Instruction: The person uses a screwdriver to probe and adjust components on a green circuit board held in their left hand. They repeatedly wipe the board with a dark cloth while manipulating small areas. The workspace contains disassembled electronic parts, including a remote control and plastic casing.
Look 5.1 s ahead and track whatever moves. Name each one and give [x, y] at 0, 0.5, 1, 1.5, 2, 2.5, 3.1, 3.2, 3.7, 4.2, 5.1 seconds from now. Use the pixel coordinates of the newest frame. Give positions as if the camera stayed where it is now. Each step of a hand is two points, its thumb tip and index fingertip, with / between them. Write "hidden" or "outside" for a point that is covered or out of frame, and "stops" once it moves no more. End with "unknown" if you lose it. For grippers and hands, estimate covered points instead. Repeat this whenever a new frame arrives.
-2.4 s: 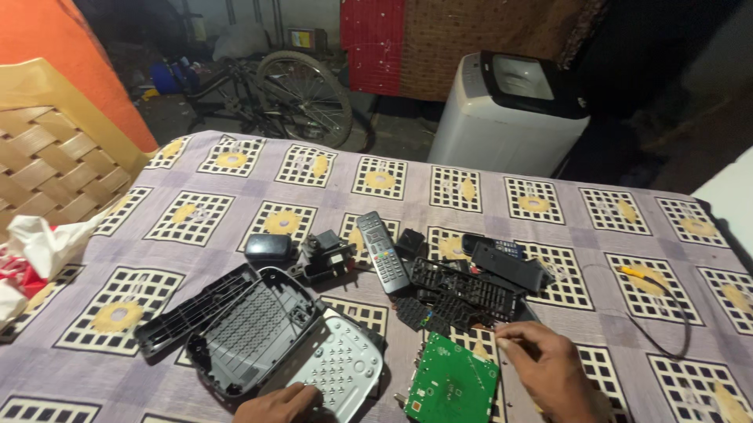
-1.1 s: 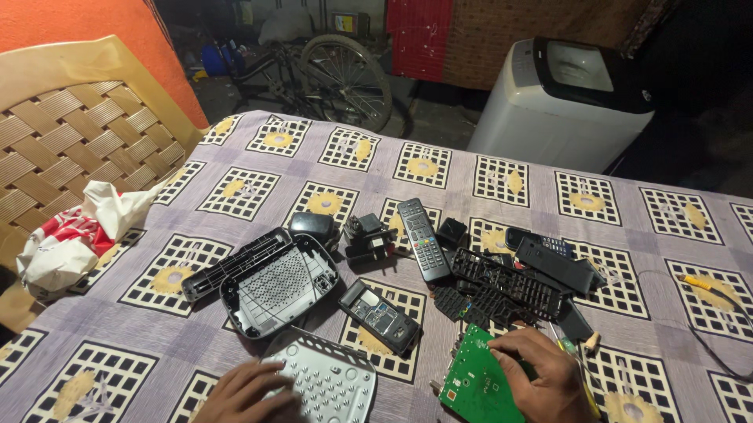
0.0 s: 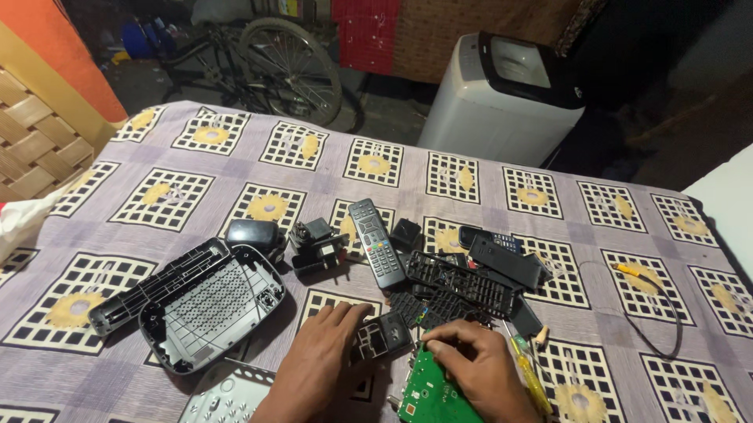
left hand: [373, 368]/[363, 304] [354, 376]/[379, 347] [369, 378]/[392, 349] [373, 375]/[396, 346] [367, 379]/[392, 340] [371, 380]/[391, 342] stops
right hand: [433, 349]/[427, 343] [397, 332]/[393, 323] [393, 330]/[391, 324] [393, 330]/[390, 323] [393, 332]/[390, 323] [394, 335]/[392, 322] [401, 331]/[399, 323] stops

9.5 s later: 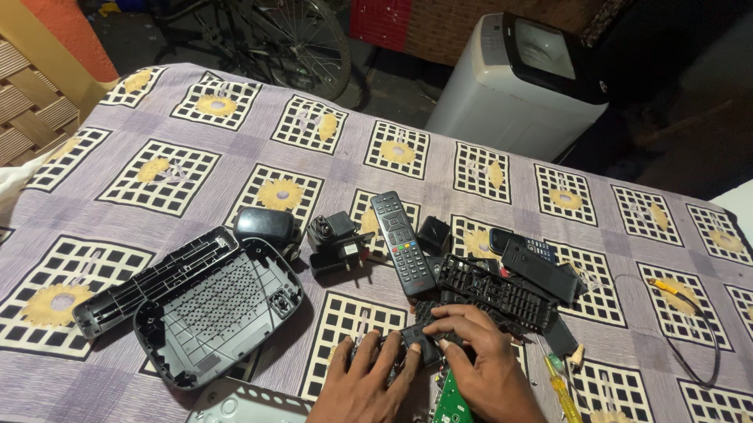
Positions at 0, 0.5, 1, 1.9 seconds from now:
right hand: [446, 346]/[432, 330] [448, 363]/[437, 342] [463, 373]/[428, 344] [471, 393]/[433, 347]

